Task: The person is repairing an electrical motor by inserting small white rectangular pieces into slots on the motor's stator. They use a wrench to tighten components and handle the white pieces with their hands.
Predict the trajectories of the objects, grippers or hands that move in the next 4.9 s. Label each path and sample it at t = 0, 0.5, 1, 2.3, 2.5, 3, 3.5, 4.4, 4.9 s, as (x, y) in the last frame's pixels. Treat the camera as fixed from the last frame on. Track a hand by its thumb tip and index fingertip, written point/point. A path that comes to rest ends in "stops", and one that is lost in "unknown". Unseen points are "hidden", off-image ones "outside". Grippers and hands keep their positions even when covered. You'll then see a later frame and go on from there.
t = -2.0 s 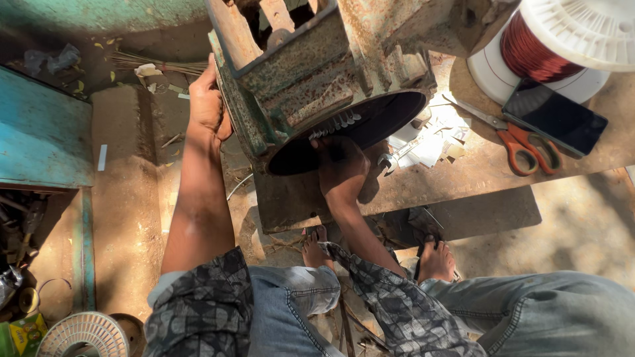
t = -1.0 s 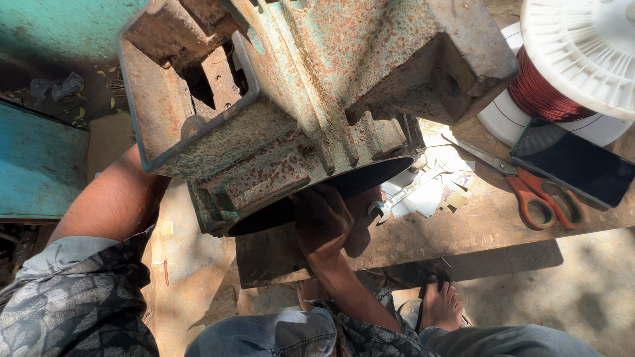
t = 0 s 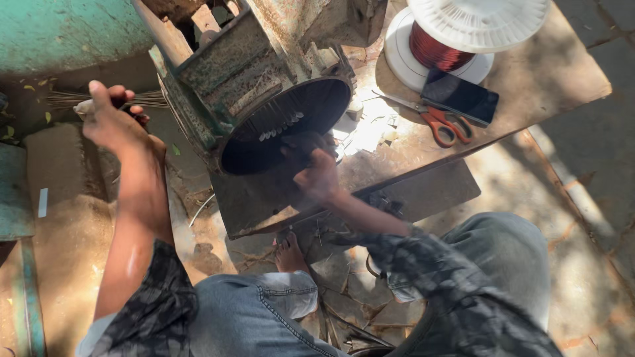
white rectangular insulation paper piece: hidden hidden hidden (424, 109) (405, 145) (378, 177) (381, 187) (377, 194) (378, 195)
left hand: (91, 80)/(120, 91) (369, 178)/(355, 167) (366, 172)/(359, 142) (372, 165)/(366, 143) (370, 142)/(374, 143) (366, 165)/(362, 140) (378, 175)/(373, 146) (379, 174)/(378, 165) (378, 173)/(380, 165)
right hand: (294, 153)/(289, 138) (380, 152)/(400, 144) (399, 149)/(403, 142) (453, 107)/(454, 106) (431, 144)/(431, 142) (388, 186)/(388, 178) (399, 172)/(399, 150) (389, 174)/(391, 163) (390, 171)/(389, 165)

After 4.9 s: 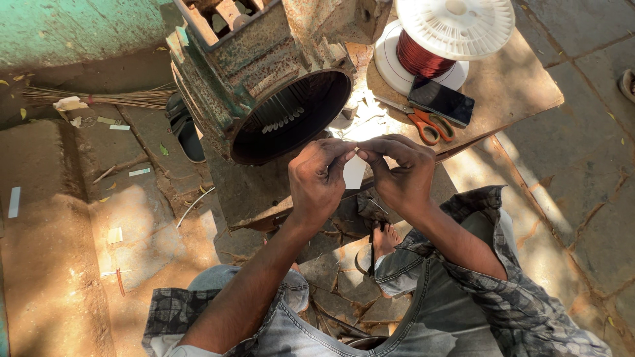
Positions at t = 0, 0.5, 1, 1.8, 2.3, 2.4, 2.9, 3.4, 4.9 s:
white rectangular insulation paper piece: (354, 171) (356, 166) (354, 169) (355, 170) (349, 160) (352, 160) (348, 163) (341, 167) (348, 178)
left hand: (352, 151)/(354, 143) (353, 149)/(352, 145) (352, 154)/(352, 143) (350, 157)/(348, 148) (344, 147)/(341, 144) (346, 147)/(342, 143) (346, 150)/(342, 148) (332, 151)/(328, 151) (339, 162)/(334, 151)
right hand: (362, 150)/(361, 144) (364, 150)/(362, 145) (364, 154)/(364, 143) (363, 157)/(361, 146) (356, 152)/(355, 143) (357, 153)/(356, 143) (351, 157)/(353, 150) (347, 160)/(350, 151) (349, 164)/(348, 152)

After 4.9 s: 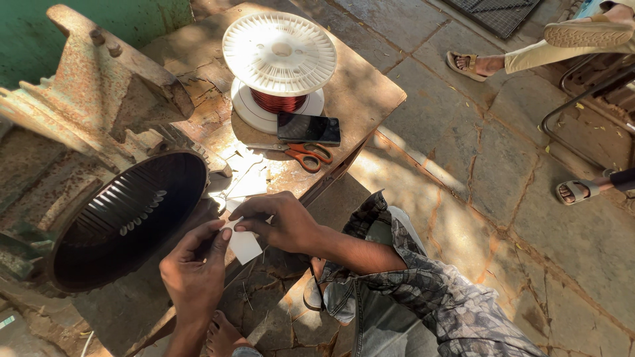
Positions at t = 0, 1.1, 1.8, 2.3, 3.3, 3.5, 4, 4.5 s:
white rectangular insulation paper piece: (244, 244) (245, 249) (248, 235) (245, 239) (251, 233) (247, 235) (244, 234) (241, 239)
left hand: (228, 232)/(220, 222) (231, 235)/(225, 228) (233, 226)/(229, 218) (232, 228)/(232, 222) (236, 222)/(231, 217) (235, 221)/(231, 217) (235, 229)/(228, 220) (235, 234)/(234, 228)
right hand: (239, 229)/(233, 218) (238, 232)/(233, 223) (250, 218)/(243, 207) (249, 219)/(241, 214) (246, 220)/(242, 208) (246, 220)/(242, 212) (250, 222)/(244, 206) (251, 226)/(244, 222)

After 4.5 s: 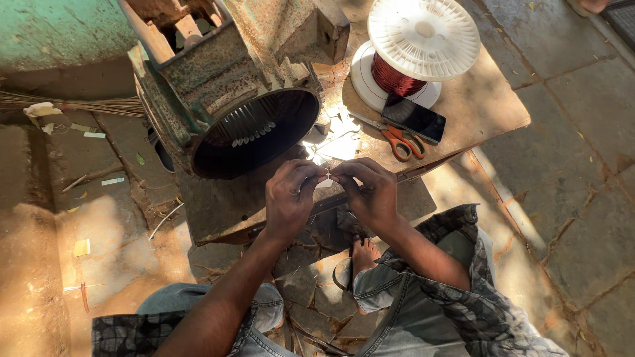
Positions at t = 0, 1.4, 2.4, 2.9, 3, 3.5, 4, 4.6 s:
white rectangular insulation paper piece: (325, 181) (282, 202) (289, 194) (290, 194) (291, 194) (282, 201) (293, 204) hidden
steel open-ended wrench: (325, 142) (315, 146) (379, 121) (372, 124) (372, 127) (357, 137) (338, 188) (320, 186)
orange-handled scissors: (387, 130) (387, 130) (373, 142) (367, 147) (354, 146) (339, 150) (349, 145) (349, 145)
left hand: (322, 175)/(324, 170) (284, 194)/(273, 189) (285, 188)/(277, 179) (287, 189)/(281, 186) (287, 190)/(281, 186) (283, 195)/(274, 186) (283, 202)/(284, 214) (291, 193)/(268, 188)
right hand: (337, 175)/(334, 169) (323, 149)/(324, 142) (361, 125)/(373, 111) (363, 136)/(359, 120) (355, 142)/(350, 129) (339, 152)/(344, 145) (311, 190)/(317, 181) (295, 202)/(297, 189)

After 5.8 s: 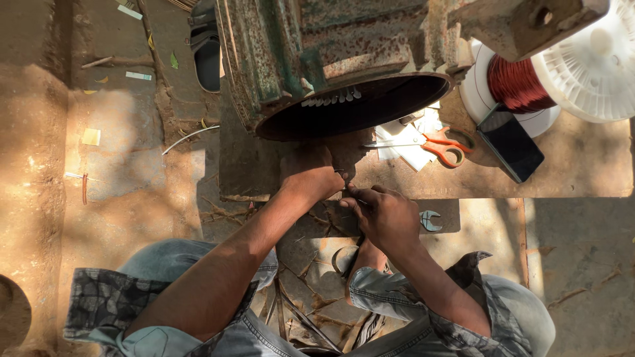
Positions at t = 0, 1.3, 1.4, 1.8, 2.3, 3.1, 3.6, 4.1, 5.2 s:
white rectangular insulation paper piece: hidden (334, 178) (336, 177) (336, 173) (342, 178) (342, 180) (333, 167) (353, 162) (335, 189)
steel open-ended wrench: (389, 206) (385, 198) (388, 197) (387, 200) (392, 211) (393, 210) (404, 215) (415, 217) (399, 222)
left hand: (342, 174)/(323, 169) (335, 182)/(314, 170) (342, 185)/(315, 178) (333, 179)/(319, 177) (333, 179)/(319, 167) (335, 178)/(319, 159) (340, 172)/(317, 177) (351, 164)/(324, 182) (332, 184)/(323, 186)
right hand: (343, 200)/(353, 189) (350, 185)/(359, 182) (350, 185)/(359, 180) (346, 199)/(358, 192) (350, 196)/(359, 189) (352, 202)/(364, 197) (369, 201)/(382, 191) (376, 204)/(378, 193) (357, 219)/(366, 204)

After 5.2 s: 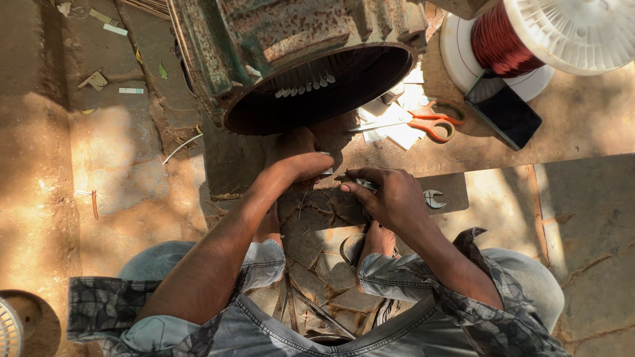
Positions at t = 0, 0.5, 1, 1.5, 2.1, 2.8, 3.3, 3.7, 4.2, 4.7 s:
steel open-ended wrench: (385, 189) (376, 185) (373, 187) (379, 186) (370, 180) (372, 174) (372, 184) (378, 183) (373, 182) (399, 115)
left hand: (322, 162)/(314, 165) (330, 165)/(321, 182) (327, 163)/(321, 178) (331, 160)/(319, 174) (316, 160)/(303, 158) (316, 162)/(306, 170) (316, 162)/(306, 169) (318, 160)/(307, 167) (319, 159)/(308, 166) (325, 152)/(302, 168)
right hand: (343, 190)/(353, 176) (334, 185)/(347, 170) (326, 186)/(339, 179) (332, 190)/(346, 176) (331, 174)/(341, 167) (333, 170)/(342, 166) (325, 180)/(340, 171) (334, 180)/(342, 168) (329, 185)/(338, 175) (364, 148)/(361, 126)

